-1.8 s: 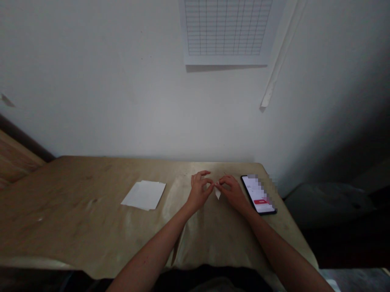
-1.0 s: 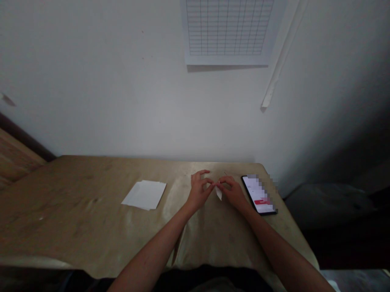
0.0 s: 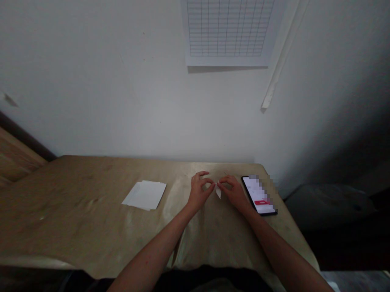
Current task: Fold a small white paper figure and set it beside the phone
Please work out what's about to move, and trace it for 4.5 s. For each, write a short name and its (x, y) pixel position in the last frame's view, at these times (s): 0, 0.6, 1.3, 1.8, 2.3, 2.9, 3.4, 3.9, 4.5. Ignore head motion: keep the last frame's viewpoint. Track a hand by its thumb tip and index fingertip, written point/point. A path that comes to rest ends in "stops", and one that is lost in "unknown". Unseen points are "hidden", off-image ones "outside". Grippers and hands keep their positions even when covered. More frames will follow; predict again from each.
small white origami crane: (218, 191) (216, 189) (216, 181) (215, 188) stops
left hand: (214, 184)/(214, 184) (211, 183)/(211, 184) (208, 179)/(209, 179) (210, 186)/(208, 183) (211, 187)/(211, 184) (212, 189)/(211, 190) stops

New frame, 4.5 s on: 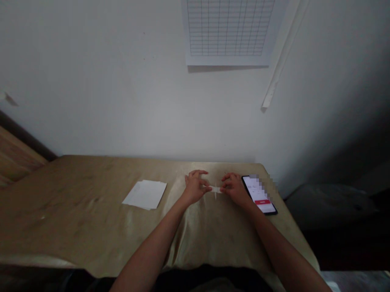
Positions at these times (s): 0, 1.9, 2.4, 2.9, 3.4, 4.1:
small white origami crane: (216, 190) hidden (251, 165) (254, 168) stops
left hand: (210, 189)/(209, 189) (205, 183)/(204, 182) (205, 183)/(204, 182) (201, 185)/(201, 182) (166, 184)/(160, 181) (158, 180)/(157, 181)

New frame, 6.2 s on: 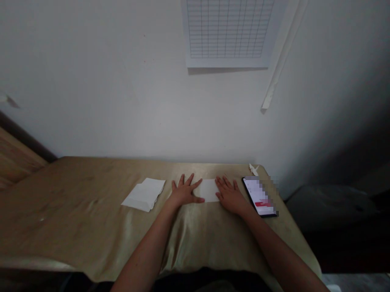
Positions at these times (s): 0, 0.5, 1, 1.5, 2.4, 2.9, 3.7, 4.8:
left hand: (205, 203)/(201, 180) (203, 203)/(198, 175) (203, 210)/(205, 191) (204, 209)/(206, 189) (206, 193)/(203, 189) (206, 189)/(203, 192) (205, 190)/(207, 187) (205, 191)/(207, 186)
right hand: (218, 193)/(216, 180) (218, 193)/(222, 177) (217, 206)/(214, 190) (219, 198)/(214, 189) (221, 189)/(218, 190) (220, 188)/(219, 188) (221, 185)/(223, 188) (220, 186)/(220, 186)

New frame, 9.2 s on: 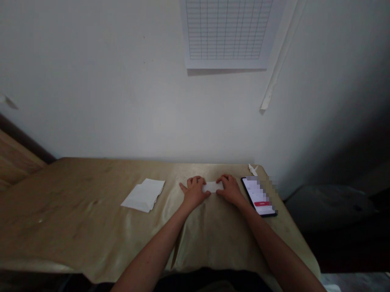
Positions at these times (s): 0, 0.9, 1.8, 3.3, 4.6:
left hand: (208, 192)/(205, 185) (205, 193)/(205, 186) (207, 192)/(205, 185) (203, 192)/(204, 182) (204, 196)/(210, 191)
right hand: (219, 192)/(217, 183) (222, 189)/(218, 183) (220, 191)/(216, 182) (223, 189)/(219, 180) (220, 195)/(218, 191)

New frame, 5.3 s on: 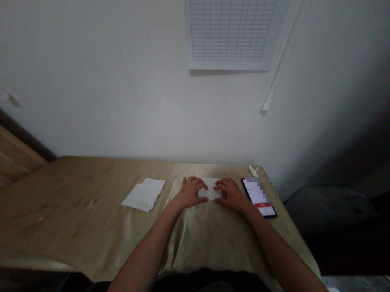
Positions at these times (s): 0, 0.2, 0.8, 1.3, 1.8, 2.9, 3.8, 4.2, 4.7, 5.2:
left hand: (207, 201)/(208, 190) (207, 202)/(209, 190) (207, 194)/(207, 193) (205, 190)/(206, 178) (206, 192)/(207, 189) stops
right hand: (216, 202)/(213, 189) (215, 202)/(213, 189) (218, 194)/(215, 193) (219, 185)/(219, 187) (220, 185)/(220, 187) (220, 183)/(220, 181) (221, 186)/(220, 189) (220, 186)/(219, 188) (219, 187)/(218, 188) (219, 189)/(219, 182)

